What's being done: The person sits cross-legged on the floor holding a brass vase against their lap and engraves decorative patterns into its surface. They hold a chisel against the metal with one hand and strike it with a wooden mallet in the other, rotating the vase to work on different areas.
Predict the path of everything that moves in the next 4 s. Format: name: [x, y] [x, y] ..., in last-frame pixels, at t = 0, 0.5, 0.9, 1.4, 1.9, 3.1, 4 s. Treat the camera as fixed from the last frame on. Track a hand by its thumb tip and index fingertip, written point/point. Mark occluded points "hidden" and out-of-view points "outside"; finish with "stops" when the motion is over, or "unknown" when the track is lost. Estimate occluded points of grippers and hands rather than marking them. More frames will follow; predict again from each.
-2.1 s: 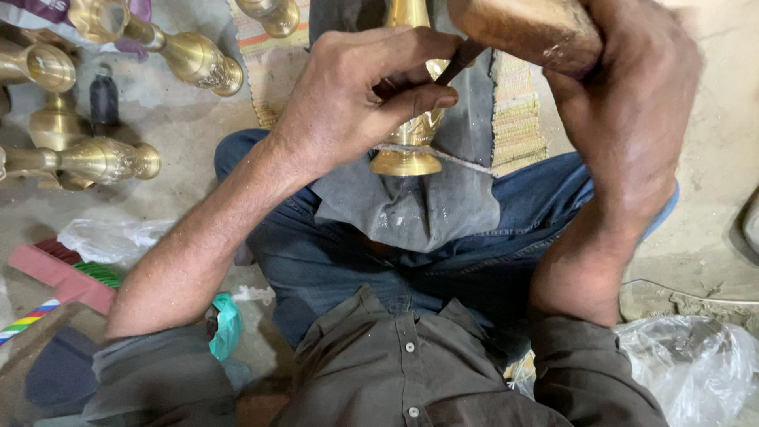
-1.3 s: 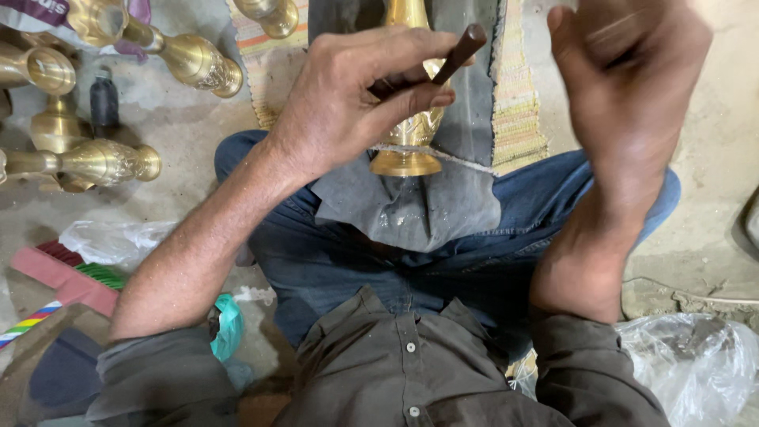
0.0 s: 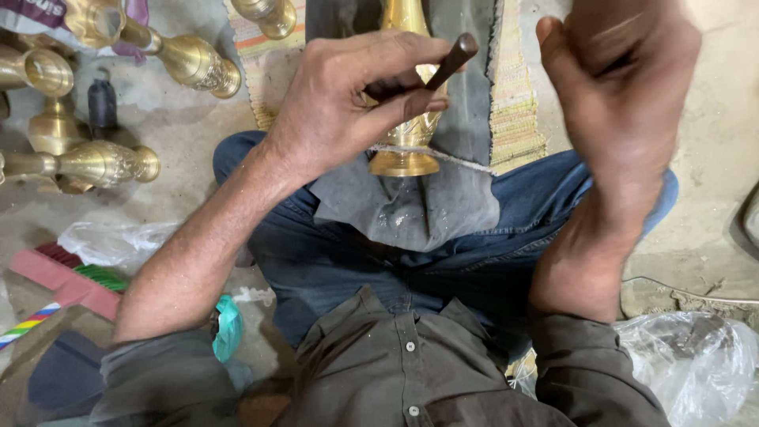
engraved brass vase: [406, 88] [406, 88] [398, 69] [409, 72] stops
metal chisel: [442, 74] [445, 68] outside [383, 23] [429, 67] [433, 54] [427, 53]
wooden block mallet: [617, 26] [606, 22] [430, 13] outside outside outside outside
left hand: [441, 104]/[441, 52] [435, 102]/[441, 50] outside [403, 67]/[391, 29] [433, 97]/[431, 50] [435, 90]/[432, 40] [431, 88]/[424, 41]
right hand: [556, 57]/[592, 56] [546, 57]/[580, 71] [404, 99]/[435, 17] [452, 39]/outside [493, 2]/outside [514, 5]/[563, 23] [520, 24]/[555, 1]

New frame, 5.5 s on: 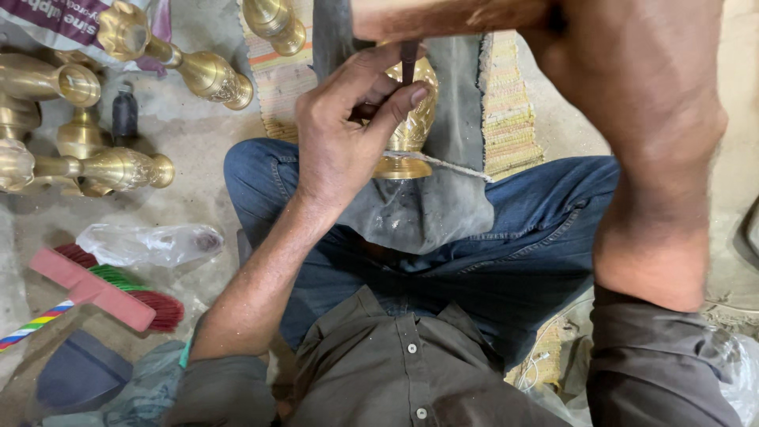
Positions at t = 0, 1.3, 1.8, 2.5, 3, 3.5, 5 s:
metal chisel: [408, 69] [405, 80] [398, 78] [404, 88] [399, 85] [398, 87] [392, 86]
wooden block mallet: hidden [463, 21] hidden hidden hidden [423, 34] hidden
left hand: [423, 94]/[409, 48] [422, 97]/[400, 61] [418, 101]/[397, 62] [423, 108]/[398, 74] [419, 106]/[397, 75] [418, 107]/[393, 73] [414, 109]/[391, 73]

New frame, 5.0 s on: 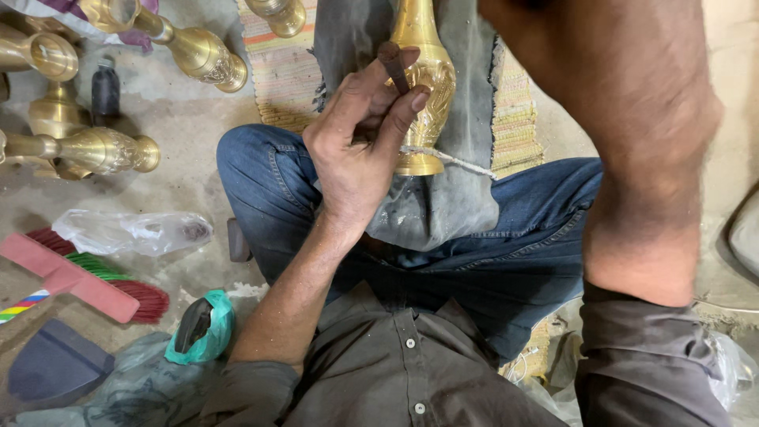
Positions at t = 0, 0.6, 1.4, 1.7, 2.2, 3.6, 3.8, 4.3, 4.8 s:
metal chisel: [397, 75] [398, 79] [396, 81] [394, 85] [395, 86] hidden hidden [441, 79] outside
wooden block mallet: hidden [420, 28] [420, 25] [413, 36] [426, 14] [498, 48] [495, 49] [504, 23] [449, 25]
left hand: [418, 100]/[397, 61] [419, 104]/[395, 63] [418, 105]/[389, 64] [416, 104]/[392, 67] [418, 107]/[394, 77] [441, 129]/[450, 82] [447, 120]/[446, 76] [431, 110]/[424, 70] [341, 2]/outside
right hand: [555, 19]/[547, 15] [554, 20]/[545, 16] [555, 15]/[543, 9] [561, 21]/[548, 14] [558, 29]/[541, 20] [567, 53]/outside [571, 50]/outside [531, 44]/[555, 6] [420, 90]/[433, 26]

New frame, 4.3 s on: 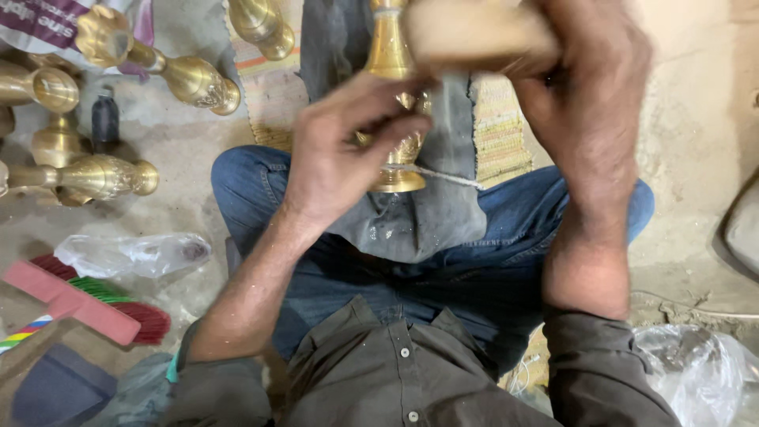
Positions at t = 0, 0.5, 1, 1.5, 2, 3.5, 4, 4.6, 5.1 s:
metal chisel: [425, 95] [324, 20] [377, 83] [439, 122] [456, 123] [459, 127] [459, 141] [456, 151] [438, 123]
wooden block mallet: [484, 38] [432, 41] [460, 31] [492, 49] [622, 81] [630, 110] [612, 87] [616, 110] [625, 91]
left hand: [417, 125]/[408, 87] [326, 26]/outside [394, 112]/[375, 102] [430, 148]/[439, 110] [445, 153]/[463, 105] [446, 155]/[465, 114] [442, 163]/[471, 127] [432, 170]/[465, 135] [430, 153]/[440, 109]
right hand: [511, 56]/[532, 19] [407, 105]/[418, 43] [434, 73]/[456, 17] [503, 70]/[526, 35] [544, 59]/[566, 64] [542, 62]/[584, 58] [548, 56]/[568, 64] [547, 60]/[573, 66] [562, 63]/[583, 64]

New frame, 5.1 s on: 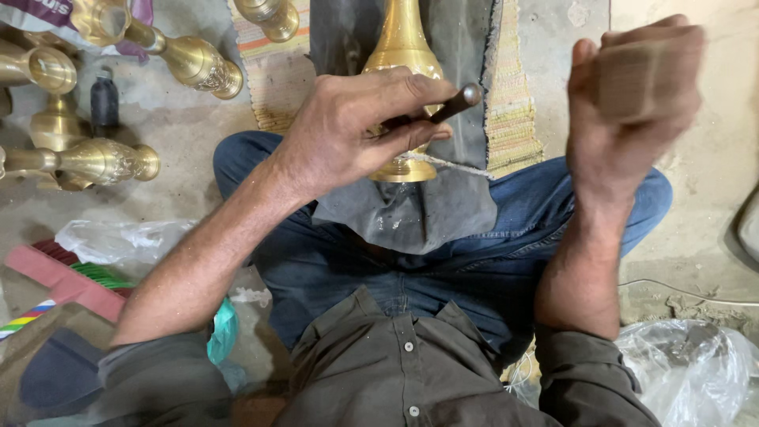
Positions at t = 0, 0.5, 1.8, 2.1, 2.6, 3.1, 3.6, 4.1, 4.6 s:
metal chisel: [448, 109] [450, 111] [366, 103] [392, 105] hidden hidden hidden hidden hidden
wooden block mallet: [644, 78] [611, 59] [449, 40] [448, 32] [417, 58] [445, 72] [441, 108] [434, 125] [438, 115]
left hand: [438, 140]/[451, 95] [440, 140]/[450, 93] [393, 114]/[372, 96] [411, 114]/[390, 89] [404, 124]/[384, 115] [397, 129]/[377, 122] [387, 145]/[373, 136] [393, 148]/[372, 140] [391, 152]/[372, 145]
right hand: [578, 47]/[601, 48] [556, 94]/[590, 83] [420, 99]/[434, 6] [425, 89]/[444, 6] [530, 53]/[525, 10] [550, 60]/[548, 20] [552, 75]/[548, 39] [555, 77]/[548, 47] [557, 78]/[552, 51]

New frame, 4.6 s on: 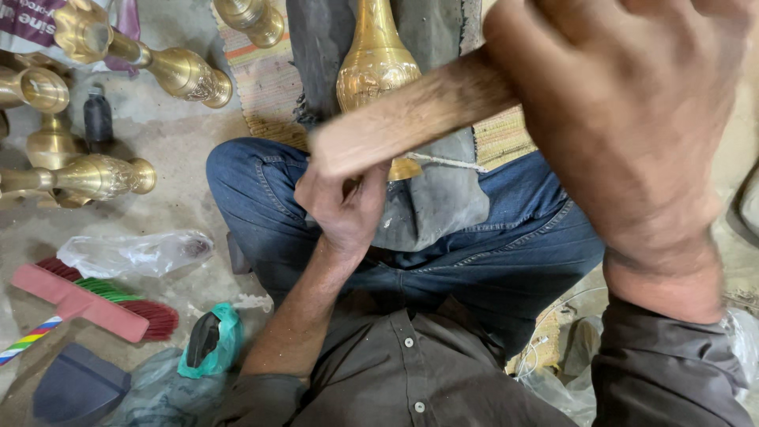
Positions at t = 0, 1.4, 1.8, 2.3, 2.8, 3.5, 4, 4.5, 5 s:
metal chisel: hidden [375, 119] [355, 89] [328, 50] [301, 10] [400, 13] [400, 44] stops
wooden block mallet: [425, 111] [529, 76] [459, 73] [416, 85] [417, 18] outside outside outside outside
left hand: [383, 151]/[364, 145] [390, 134]/[371, 103] [391, 135]/[378, 108] [385, 130]/[377, 115] [301, 17]/outside [415, 46]/[407, 11] [413, 84]/[397, 42] [409, 93]/[392, 44] [413, 89]/[399, 35]
right hand: [542, 67]/[533, 41] [544, 54]/[537, 40] [533, 61]/[528, 48] [494, 80]/[500, 40] [392, 94]/[403, 19] outside outside outside outside

